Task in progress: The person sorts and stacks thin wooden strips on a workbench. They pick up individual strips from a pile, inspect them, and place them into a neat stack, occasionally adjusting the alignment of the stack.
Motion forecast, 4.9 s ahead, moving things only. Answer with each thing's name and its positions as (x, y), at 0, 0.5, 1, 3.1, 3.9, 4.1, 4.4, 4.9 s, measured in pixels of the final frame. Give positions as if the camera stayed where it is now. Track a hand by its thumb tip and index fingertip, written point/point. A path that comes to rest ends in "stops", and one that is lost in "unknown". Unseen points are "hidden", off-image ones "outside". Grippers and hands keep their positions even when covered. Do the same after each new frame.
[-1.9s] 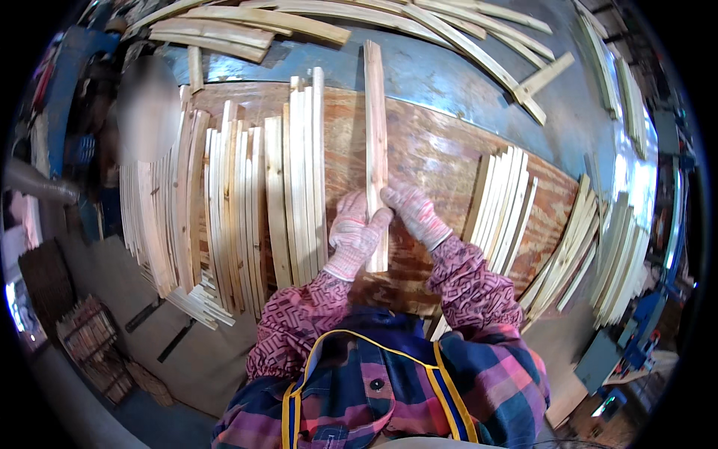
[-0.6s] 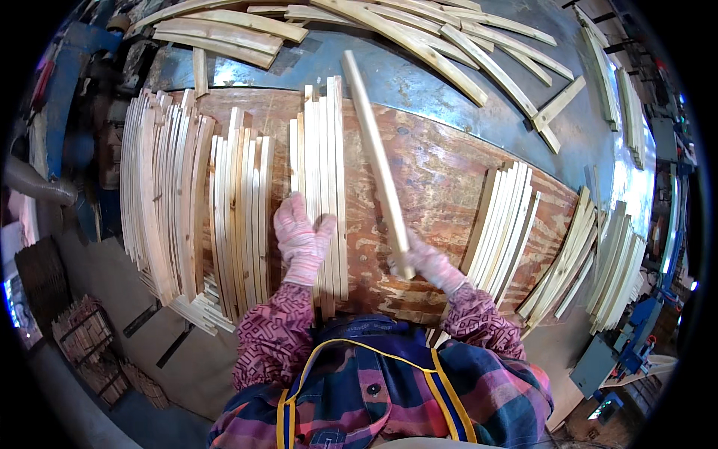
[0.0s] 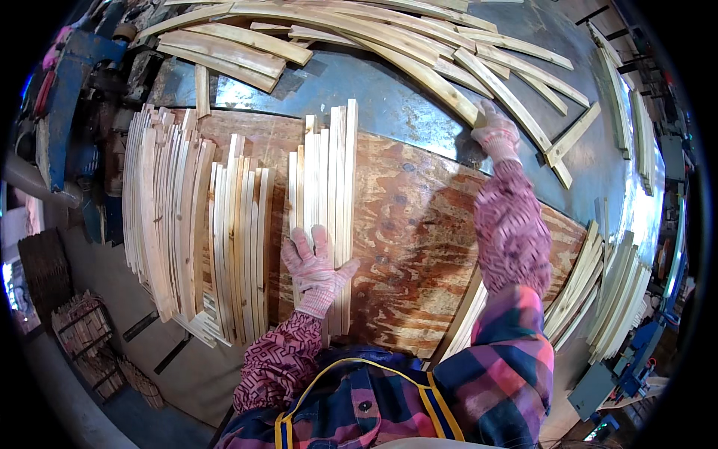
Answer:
pale wooden strip: (409, 62) (387, 169) (370, 192) hidden hidden hidden hidden hidden
pale wooden strip: hidden (374, 42) (433, 84) hidden hidden hidden hidden hidden
bundle of wooden strips: (322, 208) (322, 208) (322, 208) (397, 301) (394, 370) (394, 370) (418, 315) (484, 270)
pale wooden strip: hidden hidden hidden hidden (370, 247) (423, 231) (563, 252) (572, 251)
pale wooden strip: hidden hidden hidden hidden (357, 238) (362, 246) (376, 247) (457, 258)
left hand: (354, 265)/(315, 227) (357, 199)/(401, 203) (384, 246)/(369, 224) (356, 286)/(368, 265) (351, 299)/(355, 286) (364, 308)/(351, 276) (377, 284)/(362, 251) (462, 291)/(449, 247)
right hand: (480, 126)/(487, 107) (425, 86)/(439, 58) (474, 156)/(459, 164) (432, 308)/(437, 283) (360, 286)/(367, 276) (412, 292)/(428, 272) (534, 290)/(551, 283) (528, 288)/(531, 288)

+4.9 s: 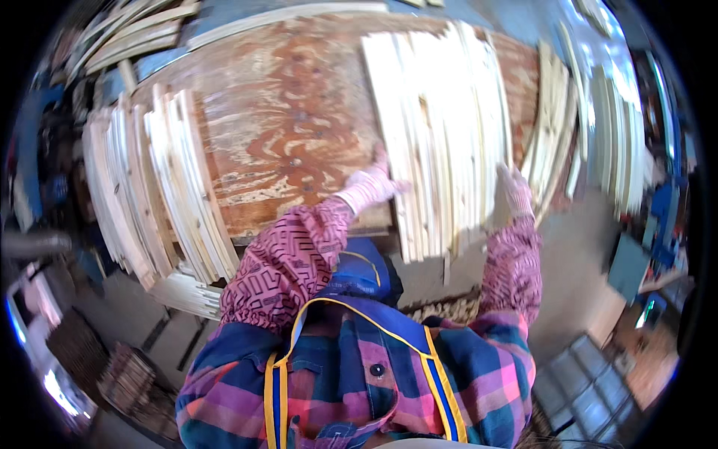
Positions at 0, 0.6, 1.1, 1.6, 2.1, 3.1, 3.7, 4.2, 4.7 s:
bundle of wooden strips: (417, 146) (435, 106) stops
pale wooden strip: hidden (294, 93) (221, 140) (193, 119) hidden hidden hidden hidden hidden
pale wooden strip: hidden (137, 12) (133, 15) (106, 31) (160, 123) hidden hidden hidden hidden
reddish wooden strip: hidden hidden hidden hidden hidden (272, 76) (250, 142) (241, 152) (241, 152)
pale wooden strip: hidden hidden hidden hidden hidden (265, 43) (274, 60) (184, 117) hidden
pale wooden strip: hidden hidden hidden hidden hidden (137, 68) (150, 114) (150, 114) (211, 96)
left hand: (406, 184)/(375, 138) (280, 144)/(270, 123) (234, 195)/(210, 178) (203, 145)/(174, 134) (190, 196)/(177, 191) (278, 128)/(269, 116) (272, 207)/(250, 194) (180, 135)/(160, 105) (212, 216)/(186, 214)
right hand: (501, 168)/(508, 170) (320, 51)/(299, 22) (209, 2)/outside (249, 28)/(255, 17) (190, 43)/(196, 18) (324, 129)/(329, 117) (301, 129)/(309, 111) (310, 142)/(297, 119) (264, 144)/(276, 101)

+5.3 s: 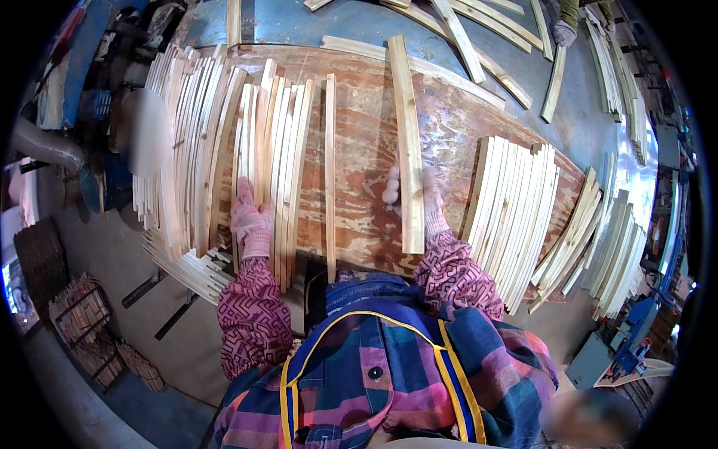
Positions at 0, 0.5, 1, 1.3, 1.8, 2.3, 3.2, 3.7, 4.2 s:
pale wooden strip: (408, 144) (334, 90) (251, 141) hidden hidden hidden hidden hidden hidden
pale wooden strip: hidden outside (449, 12) (462, 22) (351, 126) (339, 144) (343, 172) stops
tan wooden strip: hidden hidden hidden hidden (388, 7) (489, 45) hidden hidden hidden
pale wooden strip: hidden hidden hidden hidden hidden outside (328, 16) (361, 74) (321, 136)
whitish wooden strip: (417, 65) (417, 65) (417, 65) (417, 65) (417, 65) (417, 65) (397, 65) (402, 100) (384, 186)
left hand: (264, 204)/(240, 174) (303, 172)/(289, 173) (264, 203)/(237, 178) (344, 183)/(326, 152) (353, 196)/(339, 169) (349, 151)/(330, 116) (351, 35)/(340, 31) (370, 135)/(359, 114) (283, 152)/(284, 108)
right hand: (414, 172)/(390, 167) (444, 59)/(462, 38) (467, 83)/(480, 67) (454, 78)/(451, 70) (429, 77)/(439, 60) (510, 129)/(519, 123) (448, 91)/(455, 74) (421, 134)/(429, 126) (362, 112)/(360, 71)

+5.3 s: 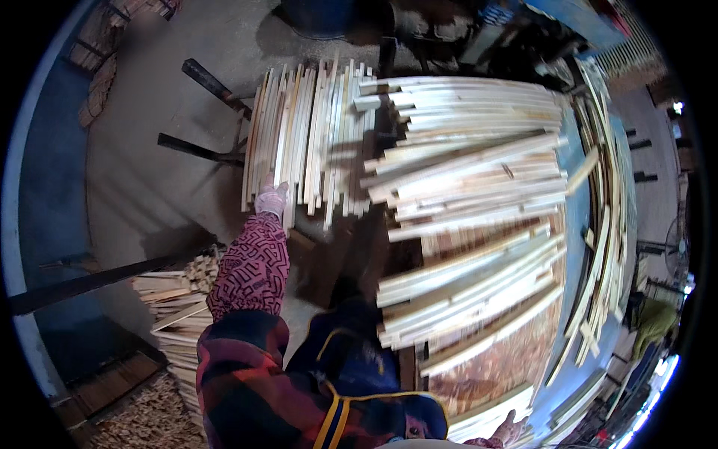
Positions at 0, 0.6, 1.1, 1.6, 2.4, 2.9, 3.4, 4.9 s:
pale wooden strip: hidden hidden (595, 258) (592, 259) (551, 271) (530, 266) (503, 241) hidden
tan wooden strip: hidden hidden hidden hidden (590, 296) (532, 338) (513, 355) (562, 282)
left hand: (287, 181)/(271, 173) (320, 146)/(309, 139) (290, 217)/(269, 198) (503, 326)/(521, 306) (522, 306)/(516, 277) (479, 302)/(481, 284) (453, 274)/(480, 238) (550, 320)/(542, 305)
right hand: (515, 413)/(530, 418) (514, 372)/(528, 371) (527, 330)/(536, 326) (562, 311)/(569, 304) (572, 335)/(581, 334) (525, 350)/(516, 347) (516, 368)/(510, 349) (578, 277)/(588, 279)

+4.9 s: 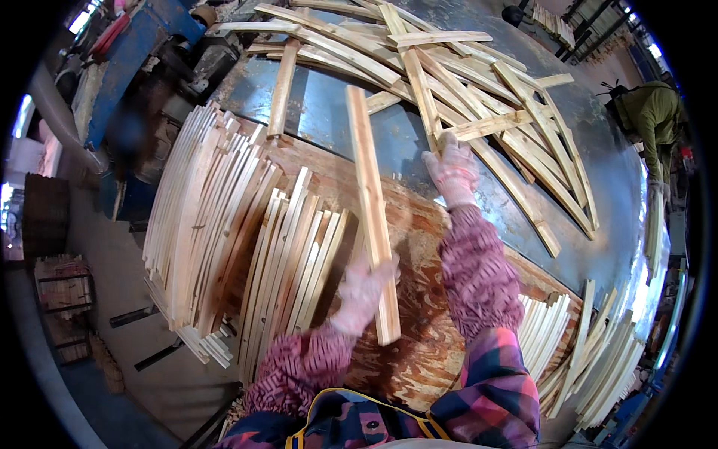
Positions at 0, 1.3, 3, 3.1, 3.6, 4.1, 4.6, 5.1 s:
tan wooden strip: (372, 213) (373, 276) hidden hidden hidden hidden hidden hidden
tan wooden strip: (415, 76) (406, 249) (369, 273) (371, 270) (369, 271) hidden hidden hidden
pale wooden strip: hidden (476, 236) (426, 293) (413, 296) (389, 288) stops
tan wooden strip: (485, 127) (485, 127) (485, 127) (485, 127) (565, 211) (595, 174) (241, 236) (241, 240)
left hand: (393, 268)/(387, 253) (405, 313)/(405, 291) (369, 340)/(354, 313) (370, 338)/(354, 310) (368, 340)/(355, 315) (466, 302)/(449, 252) (242, 283)/(227, 258) (238, 266)/(218, 236)
right hand: (428, 161)/(448, 142) (437, 298)/(448, 281) (397, 361)/(411, 340) (390, 363)/(400, 344) (536, 192)/(544, 177) (575, 169)/(595, 131) (410, 227)/(415, 205) (389, 220)/(396, 201)

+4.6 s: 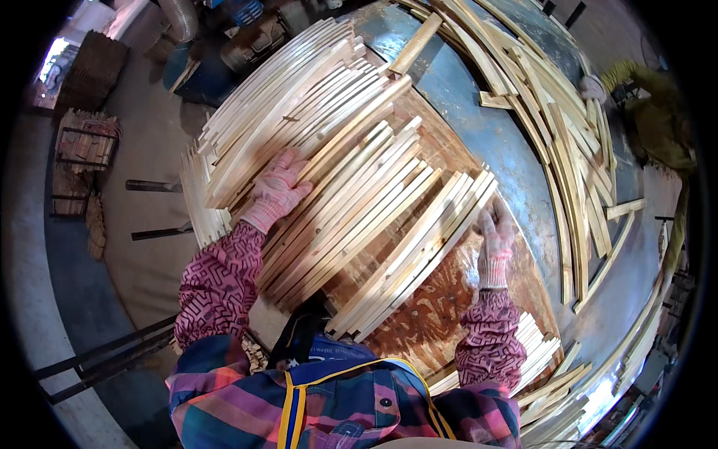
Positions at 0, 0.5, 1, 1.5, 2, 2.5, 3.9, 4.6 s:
tan wooden strip: (416, 45) (416, 45) (426, 47) (527, 151) (501, 222) (498, 222) (467, 260) (402, 142)
pale wooden strip: hidden hidden hidden hidden (577, 219) (577, 216) (494, 274) (502, 270)
left hand: (313, 185)/(310, 156) (310, 170)/(305, 134) (299, 204)/(288, 172) (389, 233)/(391, 194) (494, 249)/(496, 245) (493, 257)/(489, 237) (451, 270)/(456, 276) (355, 222)/(352, 200)
right hand: (487, 210)/(495, 197) (474, 196)/(481, 185) (414, 65)/(422, 70) (544, 235)/(533, 222) (532, 268)/(530, 265) (554, 264)/(570, 256) (460, 292)/(495, 288) (470, 297)/(503, 292)

